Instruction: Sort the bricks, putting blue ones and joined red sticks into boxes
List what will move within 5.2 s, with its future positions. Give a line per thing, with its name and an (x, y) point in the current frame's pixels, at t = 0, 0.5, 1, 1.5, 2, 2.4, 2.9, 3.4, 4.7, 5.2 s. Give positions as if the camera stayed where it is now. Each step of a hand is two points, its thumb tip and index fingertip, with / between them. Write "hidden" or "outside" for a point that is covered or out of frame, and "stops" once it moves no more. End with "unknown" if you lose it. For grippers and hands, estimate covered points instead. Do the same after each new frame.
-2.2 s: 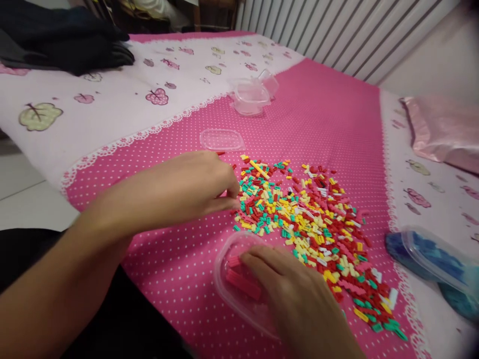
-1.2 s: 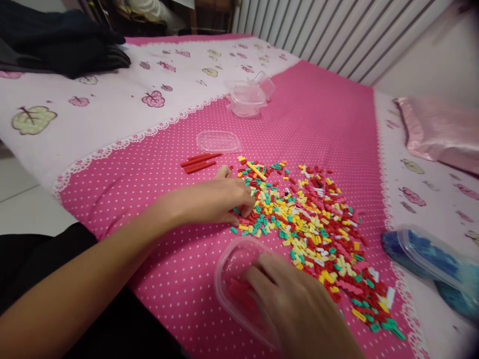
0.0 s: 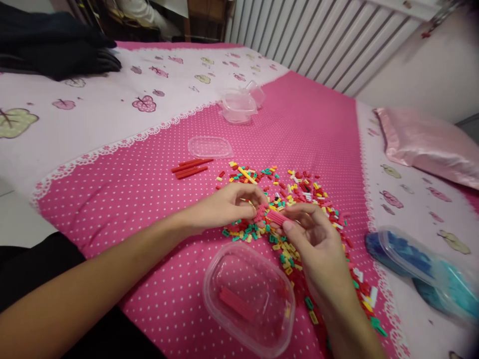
stick of joined pink bricks: (279, 218) (284, 223) (284, 224) (286, 226) (288, 227) (283, 232) (289, 229) (287, 227) (280, 230) (286, 227)
left hand: (262, 215)/(266, 211) (266, 219)/(267, 204) (266, 223)/(269, 200) (275, 229)/(273, 214) (273, 228)/(267, 210) (270, 233)/(263, 218) (269, 229)/(266, 219) (270, 234)/(266, 225) (270, 234)/(261, 228) (271, 233)/(265, 228)
right hand: (283, 218)/(285, 213) (273, 222)/(273, 216) (273, 225)/(271, 221) (271, 224)/(274, 218) (273, 224)/(279, 219) (267, 226)/(270, 226) (271, 226)/(270, 221) (271, 226)/(270, 222) (266, 229)/(266, 226) (270, 225)/(271, 222)

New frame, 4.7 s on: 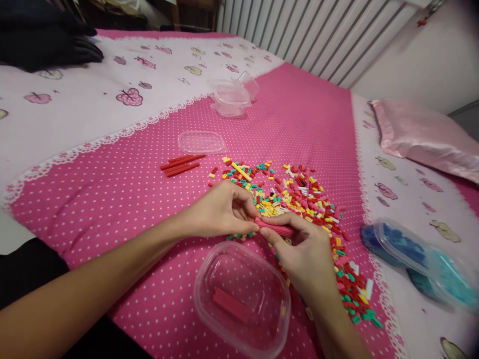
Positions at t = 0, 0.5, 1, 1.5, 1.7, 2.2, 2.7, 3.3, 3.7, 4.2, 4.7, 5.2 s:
stick of joined pink bricks: (275, 228) (280, 224) (279, 225) (272, 231) (276, 221) (279, 219) (233, 290) (244, 298) (243, 294) (247, 286) stops
left hand: (264, 232)/(255, 226) (266, 231)/(260, 226) (265, 232)/(262, 224) (259, 244)/(277, 204) (267, 241)/(281, 200) (260, 239)/(292, 194) (240, 195)/(250, 167) (237, 192)/(249, 171) (235, 191)/(248, 171) (238, 196)/(243, 189) (243, 210)/(237, 207) (238, 211)/(233, 215)
right hand: (261, 226)/(261, 224) (264, 222)/(266, 220) (265, 225)/(284, 223) (258, 232)/(275, 225) (264, 225)/(280, 213) (276, 223)/(296, 207) (262, 297)/(232, 292) (274, 298)/(229, 286) (259, 296)/(231, 298) (318, 267)/(284, 255) (329, 244)/(322, 246) (342, 262)/(327, 258)

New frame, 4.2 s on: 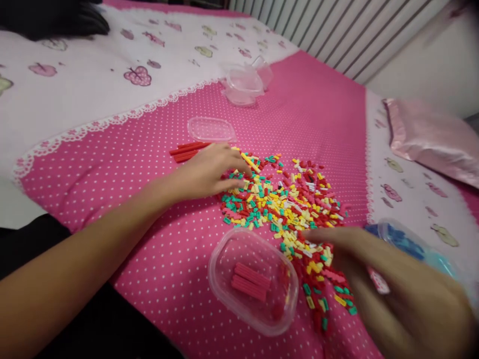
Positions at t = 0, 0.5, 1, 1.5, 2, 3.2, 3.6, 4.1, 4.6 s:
stick of joined pink bricks: hidden hidden hidden hidden hidden (286, 201) (278, 207) (282, 203) (272, 209)
left hand: (248, 185)/(254, 179) (253, 200)/(245, 196) (249, 199)/(243, 203) (258, 187)/(252, 191) (273, 201)/(276, 196) (278, 208)/(265, 208) (281, 214)/(263, 211) (269, 210)/(260, 213) (274, 215)/(260, 214)
right hand: (328, 257)/(295, 244) (334, 238)/(327, 240) (348, 256)/(332, 251) (335, 267)/(331, 250) (283, 201)/(287, 190) (277, 205)/(294, 204) (272, 207)/(285, 211) (277, 205)/(281, 200) (270, 209)/(275, 209)

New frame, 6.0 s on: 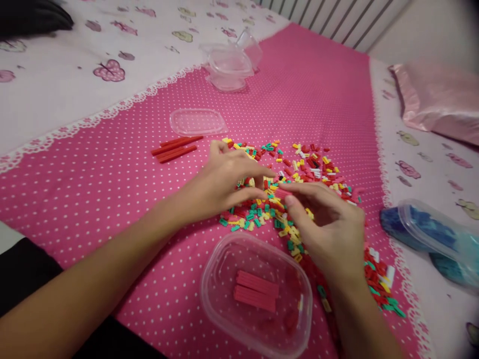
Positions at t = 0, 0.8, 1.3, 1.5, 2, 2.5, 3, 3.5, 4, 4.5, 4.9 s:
stick of joined pink bricks: (282, 194) (269, 194) (270, 194) (269, 197) (271, 202) (265, 199) (265, 202) (262, 205) (263, 203) (262, 204) (260, 210)
left hand: (270, 195)/(269, 189) (260, 193)/(251, 192) (259, 196)/(253, 196) (260, 198)/(254, 201) (257, 197)/(253, 201) (258, 198)/(257, 199) (267, 211)/(258, 204) (265, 215)/(258, 199) (267, 218)/(256, 200) (265, 215)/(251, 202) (272, 228)/(248, 208)
right hand: (286, 198)/(282, 189) (269, 197)/(272, 194) (272, 196)/(267, 185) (268, 200)/(269, 191) (268, 202)/(268, 199) (265, 205)/(263, 190) (266, 205)/(268, 195) (263, 208)/(265, 192) (265, 207)/(263, 195) (265, 207)/(260, 199) (259, 214)/(261, 208)

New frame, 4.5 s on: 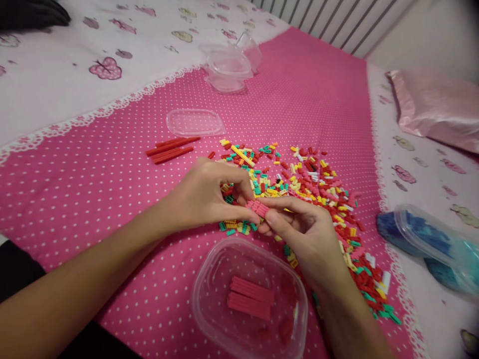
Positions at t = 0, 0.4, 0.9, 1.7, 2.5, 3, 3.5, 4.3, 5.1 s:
stick of joined pink bricks: (258, 208) (256, 214) (255, 219) (274, 202) (261, 219) (260, 217) (258, 215) (257, 237) (259, 197)
left hand: (262, 220)/(247, 206) (268, 234)/(245, 212) (267, 238)/(247, 218) (211, 198)/(214, 194) (260, 209)/(267, 200) unknown
right hand: (261, 211)/(257, 203) (255, 219)/(258, 213) (252, 222)/(259, 219) (274, 205)/(273, 193) (257, 215)/(248, 206) unknown

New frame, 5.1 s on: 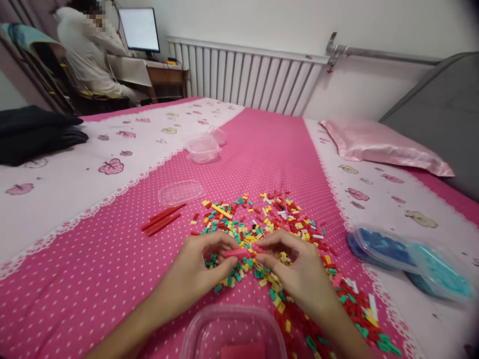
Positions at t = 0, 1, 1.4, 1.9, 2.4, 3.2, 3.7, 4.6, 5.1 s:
stick of joined pink bricks: (236, 253) (229, 257) (233, 265) (238, 268) (225, 252) (232, 259) (233, 263) (224, 245) (227, 249)
small pink brick: (256, 246) (252, 259) (249, 265) (248, 268) (250, 260) (248, 264) (249, 265) hidden hidden
left hand: (242, 257)/(246, 257) (240, 260)/(242, 262) (248, 270)/(245, 270) (246, 274)/(249, 272) (238, 260)/(238, 263) (240, 263)/(243, 266) (247, 267)/(247, 269) (235, 247)/(236, 248) (239, 252)/(239, 254)
right hand: (253, 255)/(255, 252) (251, 265)/(251, 267) (245, 270)/(249, 268) (245, 274)/(256, 279) (252, 263)/(262, 256) (247, 267)/(258, 259) (250, 266)/(256, 252) (258, 242)/(251, 238) (262, 242)/(255, 234)

